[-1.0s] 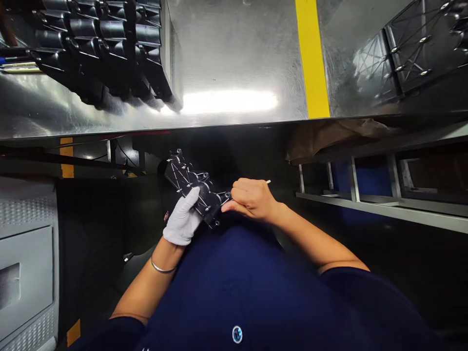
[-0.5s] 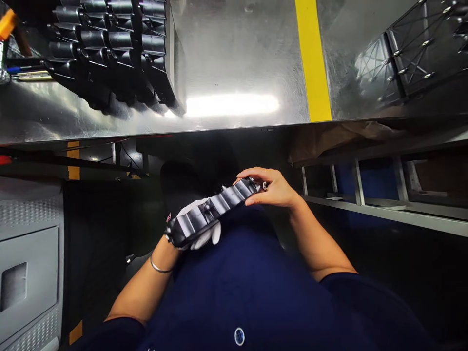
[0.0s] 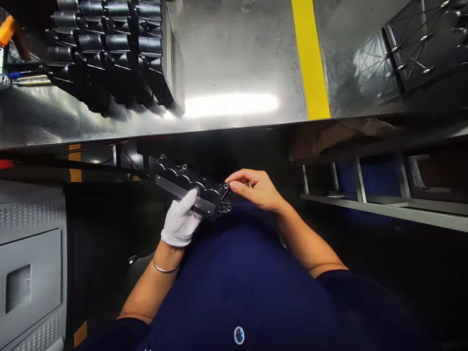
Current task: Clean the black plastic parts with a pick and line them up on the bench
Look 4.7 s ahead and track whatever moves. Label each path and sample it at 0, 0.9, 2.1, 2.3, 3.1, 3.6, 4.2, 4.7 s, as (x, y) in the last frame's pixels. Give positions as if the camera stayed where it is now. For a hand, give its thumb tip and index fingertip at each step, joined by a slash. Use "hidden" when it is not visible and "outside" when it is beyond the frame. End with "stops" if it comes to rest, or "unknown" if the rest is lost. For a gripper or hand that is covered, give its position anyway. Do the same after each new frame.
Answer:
black ribbed plastic housing: (192, 189) (191, 193) (209, 203) (211, 206) (193, 194) (188, 192) (195, 195) (193, 197)
thin metal pick: (250, 184) (248, 175) (259, 174) (258, 177) (238, 188) (225, 194) (231, 190) (233, 192)
left hand: (198, 189)/(194, 186) (197, 198)/(192, 196) (201, 197)/(204, 192) (204, 199)/(207, 195) (179, 186)/(191, 184) (185, 185)/(193, 186) (189, 191)/(195, 188) (197, 188)/(201, 190)
right hand: (228, 186)/(223, 187) (240, 175)/(240, 180) (228, 190)/(239, 189) (234, 195)/(245, 198) (226, 183)/(217, 185) (215, 190)/(214, 196) (227, 190)/(220, 193) (228, 194)/(221, 197)

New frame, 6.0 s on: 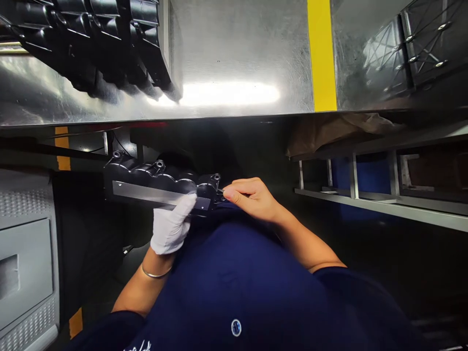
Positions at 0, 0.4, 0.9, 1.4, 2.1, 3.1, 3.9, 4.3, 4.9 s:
black ribbed plastic housing: hidden (157, 187) (160, 190) (166, 189) (175, 186) (203, 187) (186, 176) (223, 183) (217, 217)
thin metal pick: (232, 192) (232, 191) (233, 191) (252, 163) (257, 189) (269, 183) (263, 187) (257, 184) (232, 186)
right hand: (224, 193)/(227, 207) (225, 191)/(231, 204) (225, 189)/(229, 201) (242, 171)/(238, 158) (229, 187)/(232, 194) (236, 202)/(246, 201) (239, 209)/(241, 201) (226, 202)/(222, 171) (231, 190)/(221, 187)

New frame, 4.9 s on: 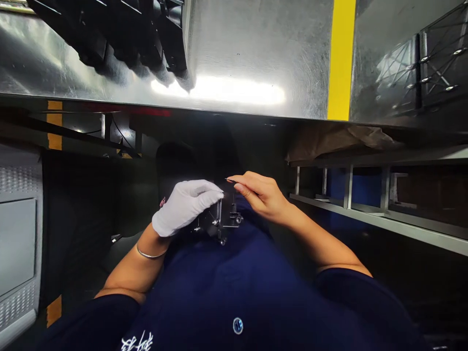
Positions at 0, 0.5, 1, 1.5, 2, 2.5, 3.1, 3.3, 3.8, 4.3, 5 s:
black ribbed plastic housing: (222, 214) (221, 213) (223, 212) (224, 209) (222, 206) (223, 209) (222, 208) (225, 214) (226, 210) (221, 206) (217, 198)
thin metal pick: (239, 184) (244, 200) (245, 199) (251, 189) (242, 192) (255, 203) (248, 198) (252, 210) (252, 202) (259, 195) (259, 185)
left hand: (222, 193)/(222, 197) (218, 190)/(217, 196) (220, 192)/(219, 196) (218, 190)/(217, 194) (216, 188)/(216, 192) (219, 187)/(213, 194) (219, 187)/(214, 194) (222, 191)/(217, 197) (223, 190)/(218, 196) (218, 184)/(214, 192) (213, 172)/(209, 187)
right hand: (238, 188)/(228, 184) (242, 200)/(227, 189) (243, 200)/(227, 191) (247, 182)/(238, 188) (239, 191)/(236, 199) (245, 200)/(242, 209) (243, 201)/(239, 208) (247, 209)/(249, 220) (244, 205)/(252, 218) (229, 226)/(243, 209) (228, 203)/(239, 194)

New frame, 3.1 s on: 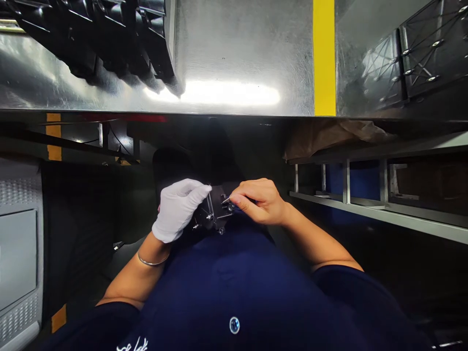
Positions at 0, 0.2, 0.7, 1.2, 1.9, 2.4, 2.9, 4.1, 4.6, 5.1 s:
black ribbed plastic housing: (214, 208) (218, 214) (218, 210) (213, 206) (209, 198) (209, 196) (204, 200) (209, 193) (211, 192) (203, 172)
thin metal pick: (238, 197) (243, 208) (243, 200) (249, 193) (250, 184) (251, 183) (251, 181) (251, 191) (245, 198) (249, 191)
left hand: (210, 187)/(206, 195) (213, 191)/(209, 198) (214, 190)/(210, 197) (209, 185)/(206, 193) (204, 173)/(201, 188) (203, 170)/(201, 186) (201, 166)/(201, 185) (201, 168)/(200, 183) (199, 171)/(197, 182) (172, 143)/(193, 151)
right hand: (233, 199)/(231, 207) (237, 207)/(241, 218) (235, 203)/(244, 216) (221, 225)/(235, 208) (219, 202)/(231, 193) (229, 203)/(239, 206) (231, 181)/(230, 184) (232, 194)/(230, 200) (240, 203)/(237, 207) (212, 208)/(216, 174)

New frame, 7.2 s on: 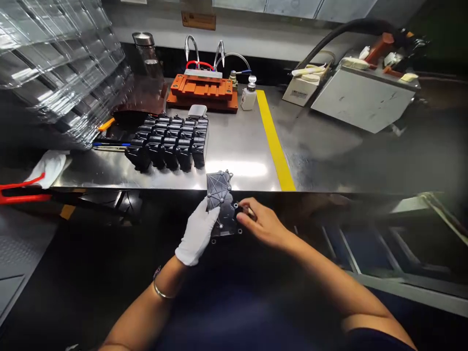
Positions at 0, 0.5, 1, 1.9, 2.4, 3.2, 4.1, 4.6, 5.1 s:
black ribbed plastic housing: (223, 204) (218, 218) (218, 219) (218, 216) (218, 216) (218, 215) (218, 213) (216, 218) (200, 238)
thin metal pick: (248, 211) (255, 197) (256, 192) (260, 203) (260, 208) (256, 213) (255, 218) (247, 207) (246, 236)
left hand: (221, 206)/(222, 195) (212, 222)/(211, 207) (212, 223)/(211, 207) (212, 222)/(208, 206) (212, 221)/(208, 206) (213, 221)/(208, 206) (213, 220)/(209, 204) (210, 225)/(209, 210) unknown
right hand: (236, 212)/(237, 210) (234, 190)/(238, 193) (233, 187)/(239, 193) (233, 202)/(243, 207) (233, 204)/(241, 209) (235, 208)/(241, 214) (233, 210)/(239, 217) (238, 207)/(241, 212) (231, 226)/(230, 232)

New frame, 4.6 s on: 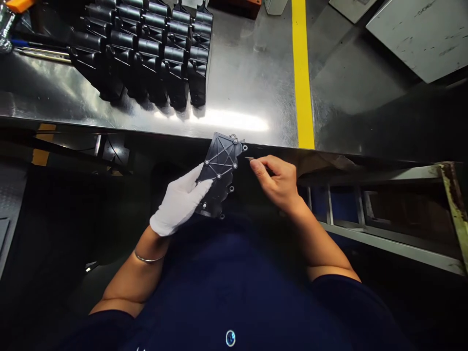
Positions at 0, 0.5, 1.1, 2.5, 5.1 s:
black ribbed plastic housing: (219, 175) (202, 194) (184, 175) hidden (132, 165)
thin metal pick: (260, 163) (253, 195) (234, 194) (216, 202) (221, 193)
right hand: (250, 162)/(250, 169) (237, 183)/(234, 190) (227, 189)/(226, 194) (211, 206)/(208, 201) (218, 194)/(216, 196)

